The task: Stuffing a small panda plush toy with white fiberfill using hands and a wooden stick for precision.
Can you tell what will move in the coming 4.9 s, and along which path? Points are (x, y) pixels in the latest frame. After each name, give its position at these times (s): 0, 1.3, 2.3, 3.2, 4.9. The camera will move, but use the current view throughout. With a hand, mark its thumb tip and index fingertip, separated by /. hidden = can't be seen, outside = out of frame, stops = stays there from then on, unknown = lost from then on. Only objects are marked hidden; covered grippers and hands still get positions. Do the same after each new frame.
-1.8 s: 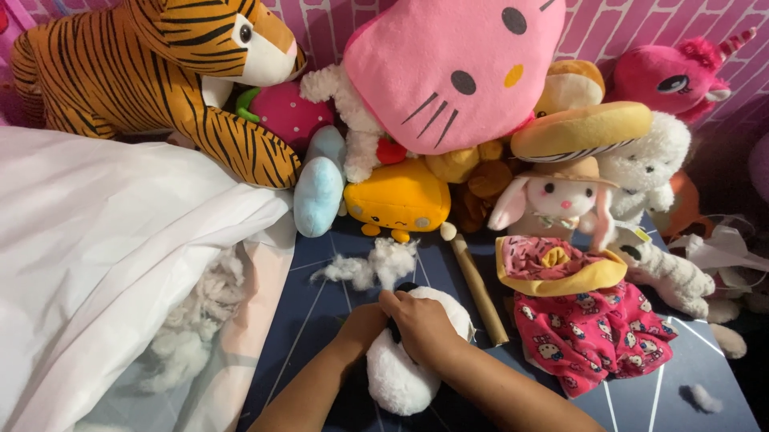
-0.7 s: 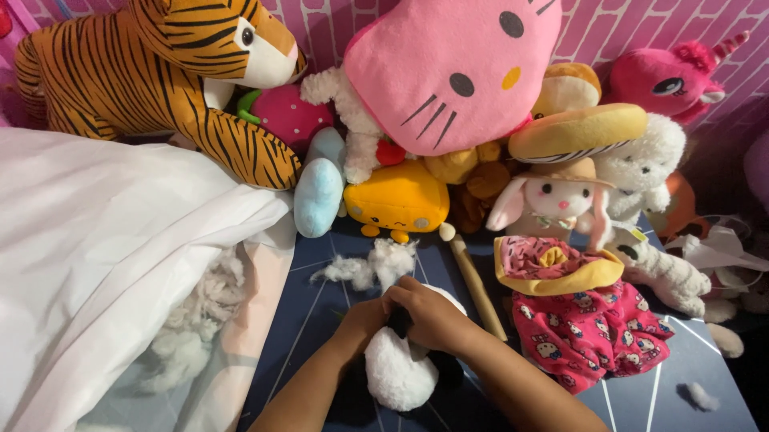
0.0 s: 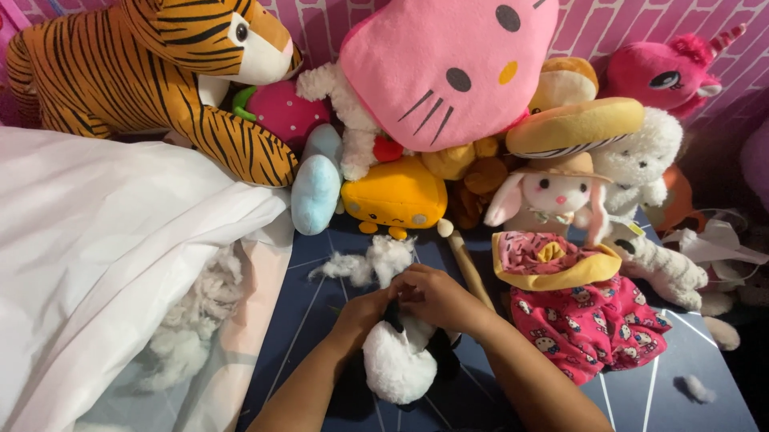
small panda plush toy: (406, 341) (411, 341) (411, 344) (415, 345) (411, 281)
left hand: (391, 300)/(403, 281) (387, 322)/(388, 324) (384, 322)/(388, 321) (396, 323)/(402, 302) (354, 285)/(374, 266)
right hand: (402, 309)/(393, 292) (403, 312)/(385, 300) (403, 313)/(376, 295) (421, 314)/(379, 298) (456, 274)/(457, 265)

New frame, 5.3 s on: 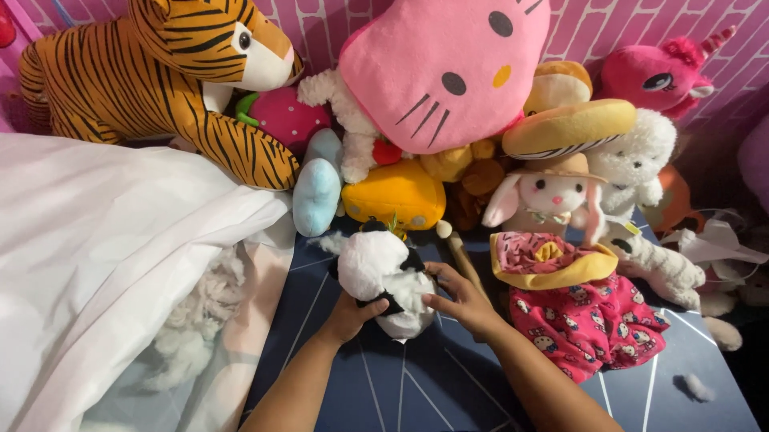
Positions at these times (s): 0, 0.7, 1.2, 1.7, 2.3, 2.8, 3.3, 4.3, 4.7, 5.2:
small panda plush toy: (384, 282) (389, 287) (386, 286) (384, 287) (390, 293) (396, 304) (330, 292) (355, 275) stops
small clump of white fiberfill: hidden hidden hidden hidden hidden hidden (377, 252) (406, 260) (411, 260) (412, 264)
left hand: (402, 306)/(379, 262) (400, 304)/(369, 262) (372, 298)/(345, 252) (376, 289)/(350, 260) (370, 287)/(362, 254) (398, 314)/(386, 269) (316, 290)/(324, 261) (363, 282)/(334, 239) (366, 282)/(336, 239) (366, 285)/(341, 241)
right hand: (420, 299)/(422, 272) (413, 303)/(418, 244) (395, 304)/(411, 249) (397, 289)/(411, 243) (400, 292)/(408, 250) (400, 282)/(401, 240) (384, 287)/(381, 264) (405, 279)/(415, 277) (418, 284)/(405, 280) (414, 288)/(410, 272)

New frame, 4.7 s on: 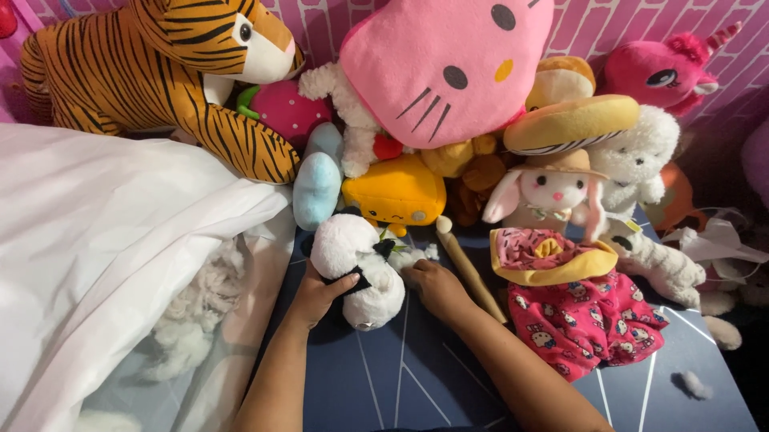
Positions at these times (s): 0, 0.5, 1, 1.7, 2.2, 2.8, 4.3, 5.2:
small panda plush toy: (356, 271) (358, 272) (359, 274) (359, 274) (359, 274) (358, 272) (389, 281) (404, 309)
small clump of white fiberfill: (410, 257) (411, 261) (410, 259) (414, 268) (412, 259) (415, 264) (436, 263) (410, 288)
left hand: (364, 278)/(335, 235) (365, 281)/(339, 238) (367, 284)/(344, 241) (367, 285)/(340, 242) (368, 286)/(343, 242) (367, 286)/(347, 243) (375, 273)/(375, 256) (411, 321)/(398, 278)
right hand: (417, 281)/(404, 277) (413, 285)/(408, 269) (419, 281)/(408, 275) (438, 311)/(402, 267) (420, 282)/(417, 273) (443, 305)/(409, 274) (448, 266)/(440, 258) (415, 278)/(407, 269)

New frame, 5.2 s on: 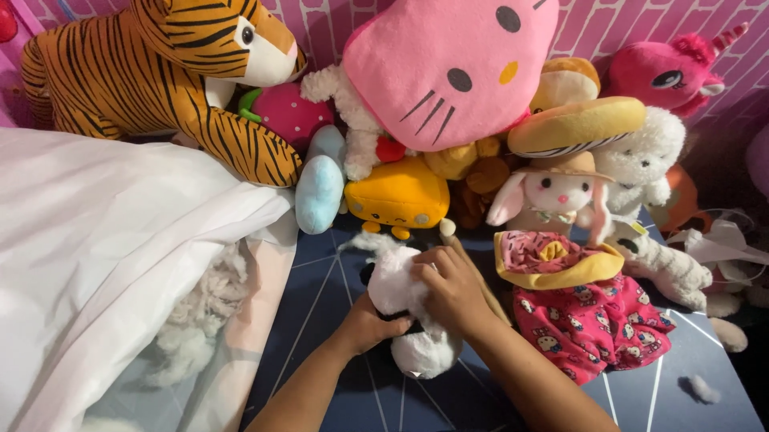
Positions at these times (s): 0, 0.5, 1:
left hand: (415, 324)/(402, 280) (404, 291)/(379, 260) (405, 310)/(397, 270)
right hand: (420, 282)/(412, 272) (411, 296)/(405, 282) (416, 285)/(416, 278)

